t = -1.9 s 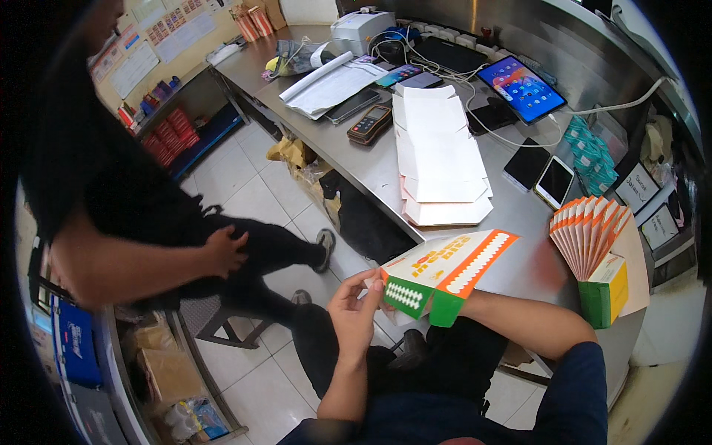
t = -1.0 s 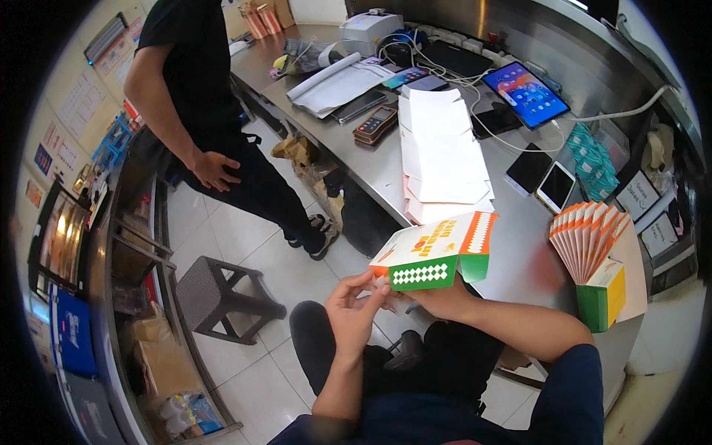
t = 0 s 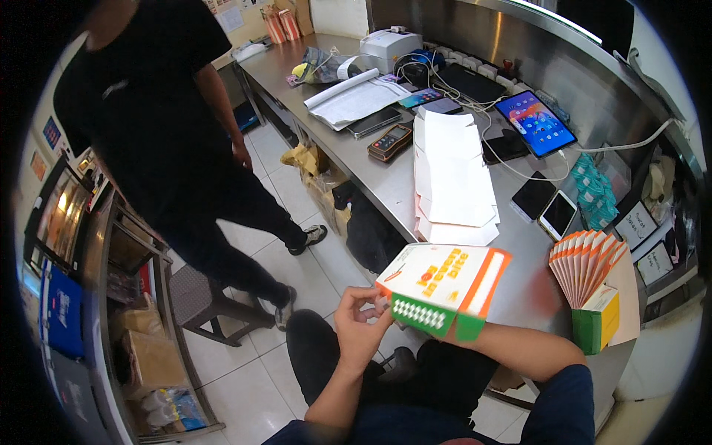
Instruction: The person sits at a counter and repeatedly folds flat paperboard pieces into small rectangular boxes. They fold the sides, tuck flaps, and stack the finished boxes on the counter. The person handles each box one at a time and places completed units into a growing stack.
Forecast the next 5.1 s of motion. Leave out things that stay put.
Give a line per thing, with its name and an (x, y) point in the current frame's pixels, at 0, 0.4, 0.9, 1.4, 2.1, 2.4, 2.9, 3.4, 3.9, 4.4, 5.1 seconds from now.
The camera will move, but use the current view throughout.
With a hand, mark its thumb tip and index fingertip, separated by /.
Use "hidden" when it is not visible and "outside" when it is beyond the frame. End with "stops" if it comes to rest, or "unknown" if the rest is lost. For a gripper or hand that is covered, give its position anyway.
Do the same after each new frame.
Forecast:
orange, green and yellow paperboard box: (439, 287) (441, 319) (443, 297) (392, 295) (390, 323) (399, 320) (382, 305) (370, 306) (393, 295) (390, 318) (413, 308)
left hand: (395, 305)/(377, 292) (402, 308)/(378, 302) (399, 302)/(387, 297) (363, 304)/(357, 291) (381, 286)/(375, 276) (401, 289)/(402, 282) (397, 293)/(398, 282) (396, 294)/(396, 284) (367, 298)/(356, 291) (373, 303)/(371, 289) (395, 300)/(390, 285)
right hand: (395, 315)/(390, 297) (400, 318)/(395, 302) (403, 314)/(397, 300) (424, 277)/(448, 245) (403, 291)/(400, 282) (413, 276)/(415, 280) (409, 284)/(404, 282) (403, 291)/(405, 286) (427, 259)/(433, 260) (403, 281)/(402, 277) (405, 293)/(406, 289)

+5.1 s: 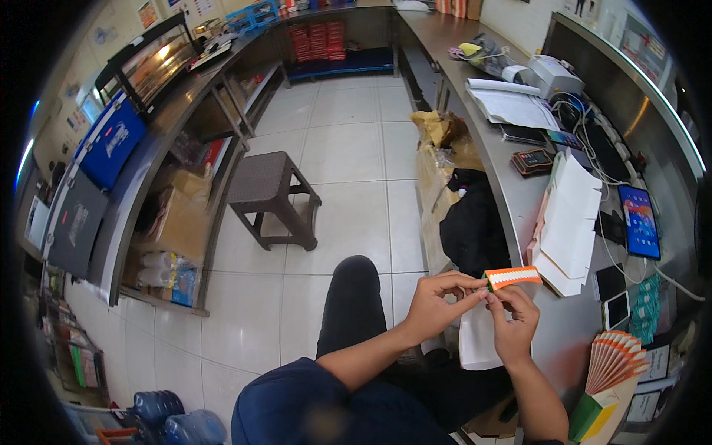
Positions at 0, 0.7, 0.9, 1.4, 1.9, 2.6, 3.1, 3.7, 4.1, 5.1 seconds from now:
orange, green and yellow paperboard box: (487, 314) (493, 300) (490, 319) (490, 329) (471, 316) (474, 337) (483, 300) (463, 280) (485, 320) (512, 298)
left hand: (479, 297)/(483, 282) (489, 298)/(489, 280) (491, 299)/(486, 285) (494, 297)/(485, 284) (477, 281)/(468, 255) (489, 269)/(493, 287) (469, 273)/(471, 297) (486, 299)/(485, 261) (483, 310)/(501, 286) (482, 318)/(500, 276)
right hand: (488, 296)/(491, 294) (497, 291)/(495, 283) (494, 295)/(493, 289) (499, 292)/(497, 285) (507, 297)/(514, 283) (524, 280)/(508, 283) (504, 293)/(494, 304) (482, 303)/(489, 276) (492, 296)/(504, 269) (476, 310)/(489, 272)

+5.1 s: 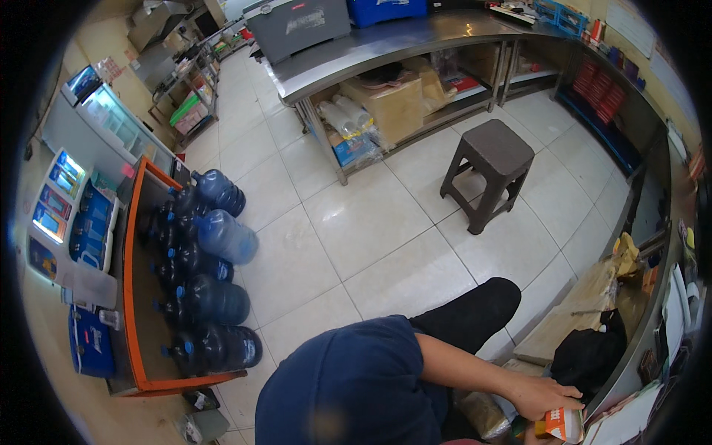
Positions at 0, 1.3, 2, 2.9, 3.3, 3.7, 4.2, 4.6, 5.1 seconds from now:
orange, green and yellow paperboard box: (561, 425) outside hidden hidden hidden hidden hidden hidden hidden
orange, green and yellow paperboard box: (627, 419) (627, 419) (622, 420) (622, 422) (631, 414) (638, 409) (647, 407) (663, 377) (587, 395)
left hand: (542, 418)/(578, 405) (512, 432)/(552, 429) (593, 424)/(596, 421) (589, 433)/(600, 430) (603, 435)/(609, 437) (615, 430)/(614, 437) unknown

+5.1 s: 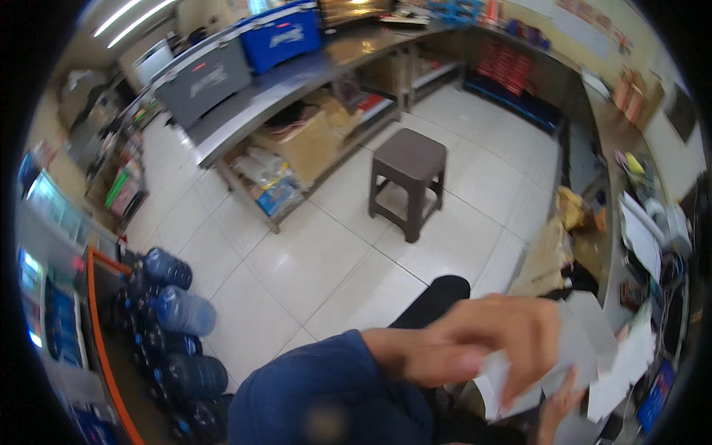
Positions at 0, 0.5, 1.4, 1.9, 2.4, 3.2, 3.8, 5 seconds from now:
orange, green and yellow paperboard box: (562, 356) (543, 353) (545, 355) (544, 355) (545, 356) (557, 358) (554, 364) (558, 370)
left hand: (490, 382)/(513, 406) outside outside outside outside (562, 328)/(559, 325) (553, 344)/(555, 342) (545, 352)/(544, 353)
right hand: (574, 372)/(577, 363) (556, 360)/(568, 346) (554, 358)/(564, 343) (560, 356)/(564, 343) (565, 356)/(563, 345) (564, 359)/(582, 342) (575, 356)/(570, 357) (558, 361)/(557, 364)

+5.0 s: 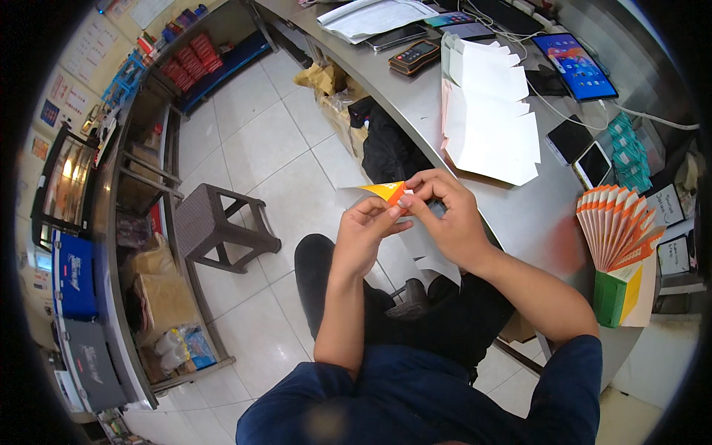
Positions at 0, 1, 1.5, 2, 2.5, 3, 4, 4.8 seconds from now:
orange, green and yellow paperboard box: (406, 220) (395, 227) (384, 233) (403, 207) (415, 191) (409, 195) (400, 211) (391, 145)
left hand: (395, 208)/(397, 208) (392, 198)/(393, 188) (323, 198)/(323, 186) (364, 210)/(360, 206) (370, 202)/(372, 200) (380, 209)/(376, 205) (345, 209)/(340, 203) (330, 196)/(297, 182)
right hand: (409, 202)/(414, 204) (404, 193)/(414, 194) (408, 175)/(421, 180) (389, 202)/(398, 195) (387, 212)/(388, 206) (391, 209)/(389, 200) (372, 230)/(379, 228) (430, 173)/(427, 156)

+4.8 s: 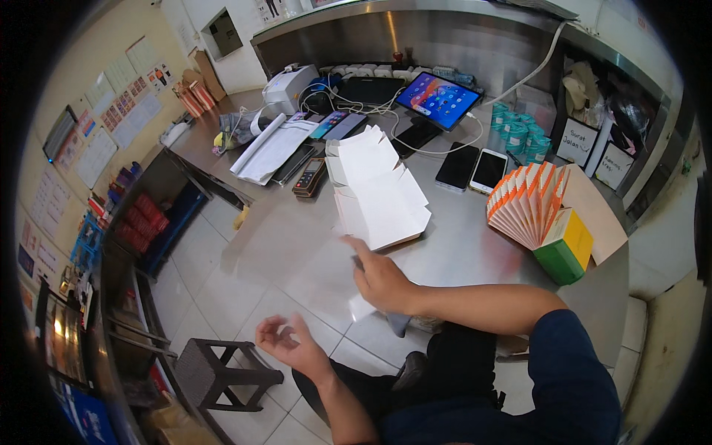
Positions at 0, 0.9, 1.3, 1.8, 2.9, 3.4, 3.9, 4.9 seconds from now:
orange, green and yellow paperboard box: (317, 261) (325, 315) (321, 325) (325, 320) (351, 272) (395, 270) (390, 279) (385, 278)
left hand: (290, 318)/(262, 316) (335, 303)/(340, 294) (329, 314)/(322, 298) (339, 309)/(334, 302) (322, 301)/(309, 286) (348, 304)/(336, 287) (340, 302)/(331, 293) (354, 302)/(338, 296)
right hand: (355, 268)/(348, 256) (342, 292)/(348, 291) (344, 293)/(346, 290) (345, 300)/(351, 295) (359, 287)/(356, 270) (370, 291)/(364, 272) (375, 288)/(366, 268) (376, 304)/(367, 289)

